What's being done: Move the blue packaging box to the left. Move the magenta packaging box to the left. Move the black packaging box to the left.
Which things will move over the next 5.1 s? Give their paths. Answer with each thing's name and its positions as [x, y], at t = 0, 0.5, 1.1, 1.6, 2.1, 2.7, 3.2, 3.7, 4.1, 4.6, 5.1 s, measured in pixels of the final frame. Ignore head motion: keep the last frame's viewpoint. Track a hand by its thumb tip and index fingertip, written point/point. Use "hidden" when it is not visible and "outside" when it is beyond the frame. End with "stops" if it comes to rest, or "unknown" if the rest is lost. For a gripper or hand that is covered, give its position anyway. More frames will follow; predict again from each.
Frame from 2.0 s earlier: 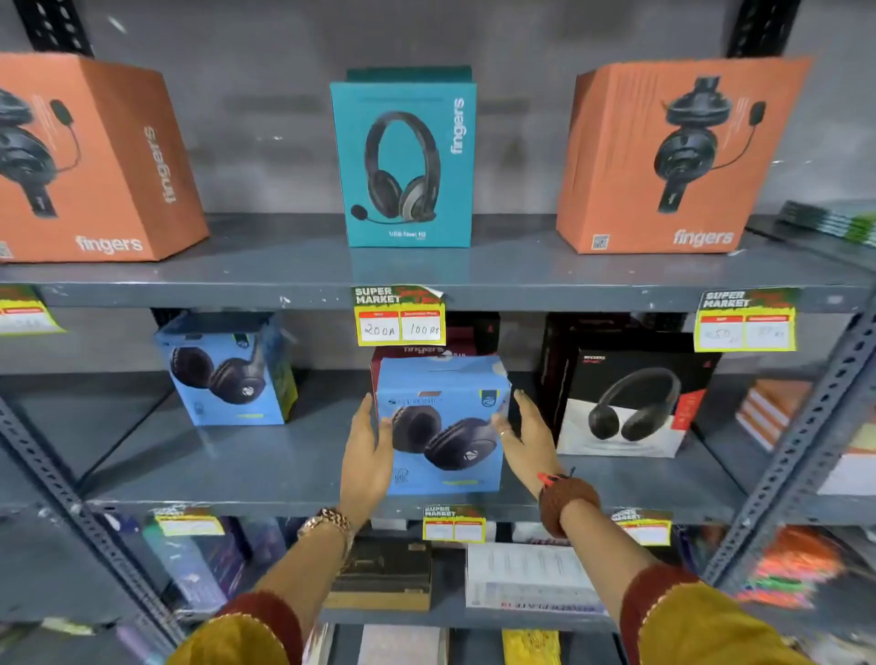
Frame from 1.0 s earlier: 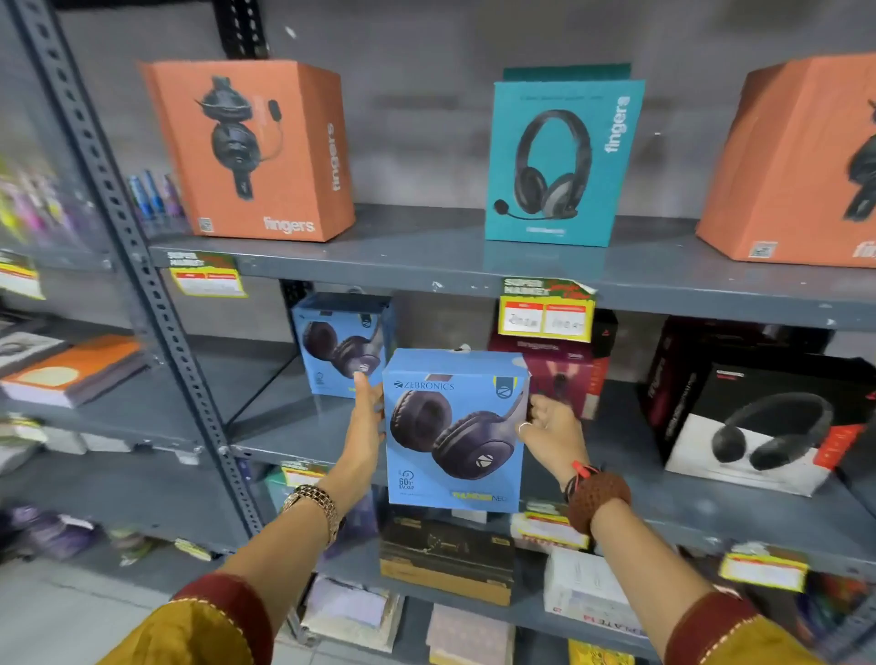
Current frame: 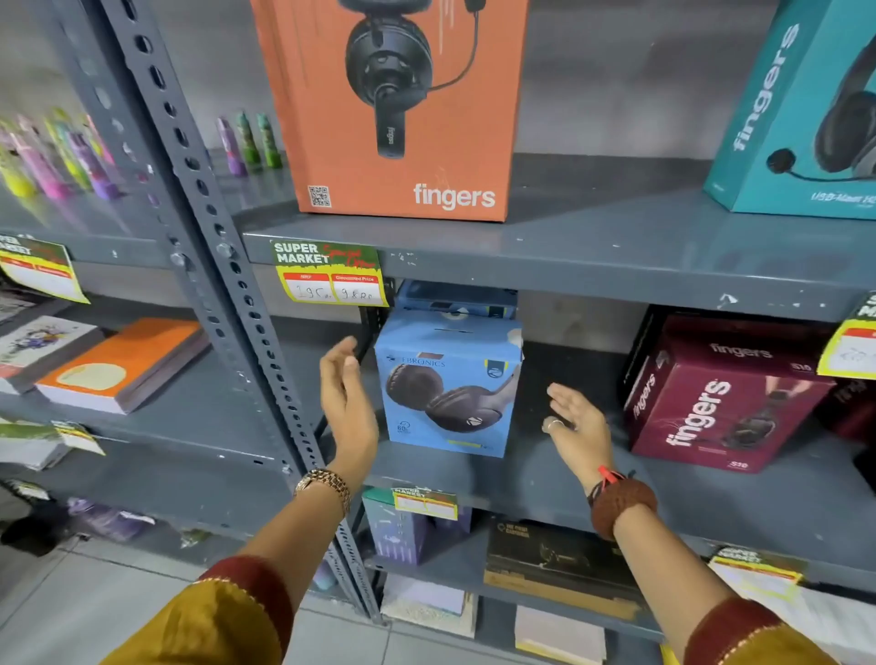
magenta Fingers headset box: [725, 398] [725, 398] [729, 414] [699, 452] [607, 406] [585, 401] stops
black and white headphone box: outside outside outside outside outside outside outside outside outside outside [796, 431]
left hand: [350, 358]/[360, 343] [551, 414]/[573, 411] [664, 384]/[666, 377] [616, 424]/[619, 410] [572, 438]/[561, 414] [590, 477]/[561, 435] outside/[843, 457] outside outside outside [758, 468]/[719, 401]
right hand: [550, 425]/[547, 387] [763, 491]/[753, 460] [802, 442]/[807, 395] [797, 497]/[777, 423] [675, 447]/[678, 388] [742, 478]/[744, 434] outside outside outside outside outside

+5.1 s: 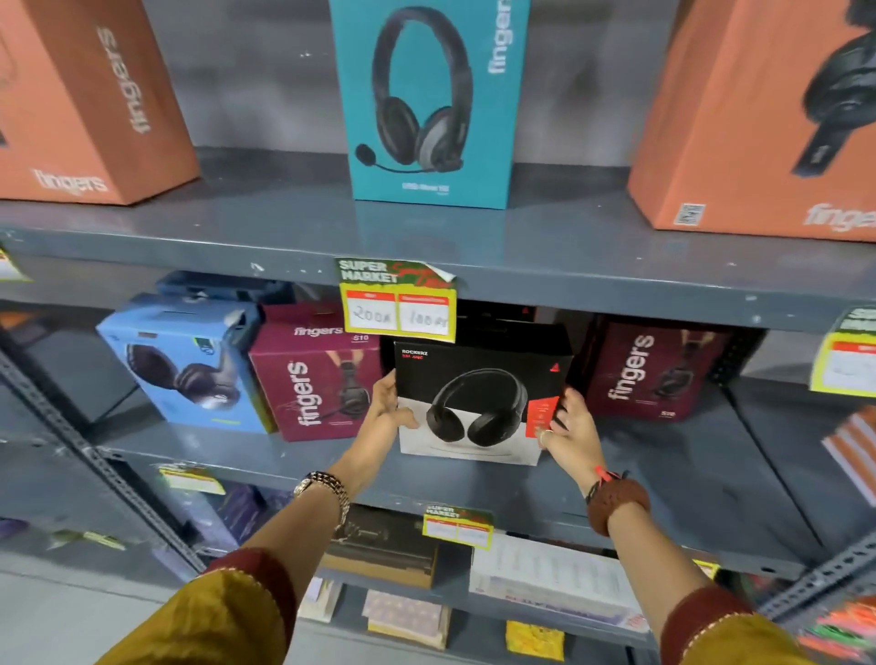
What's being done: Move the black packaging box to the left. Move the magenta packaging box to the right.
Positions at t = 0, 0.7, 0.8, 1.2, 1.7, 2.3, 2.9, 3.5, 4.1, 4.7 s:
magenta Fingers headset box: [318, 376] [318, 376] [331, 373] [316, 381] [351, 494] [655, 459] [661, 427] [691, 430] stops
black and white headphone box: [478, 396] [475, 399] [475, 399] [475, 399] [475, 399] [475, 399] [475, 399] [475, 399] [456, 397] [447, 399]
left hand: [412, 426]/[401, 370] [236, 420]/[244, 401] [227, 397]/[237, 383] [191, 375]/[236, 367] [204, 554]/[265, 495] [635, 455]/[665, 456] [654, 418]/[637, 403] [401, 408]/[385, 388] [357, 374]/[378, 375] [347, 376]/[371, 378]
right hand: [541, 438]/[555, 388] [355, 440]/[383, 408] [327, 417]/[380, 385] [325, 366]/[357, 345] [424, 502]/[423, 450] [790, 481]/[774, 445] [795, 457]/[783, 420] [697, 426]/[669, 384] [544, 499]/[550, 475] [547, 514]/[555, 485]

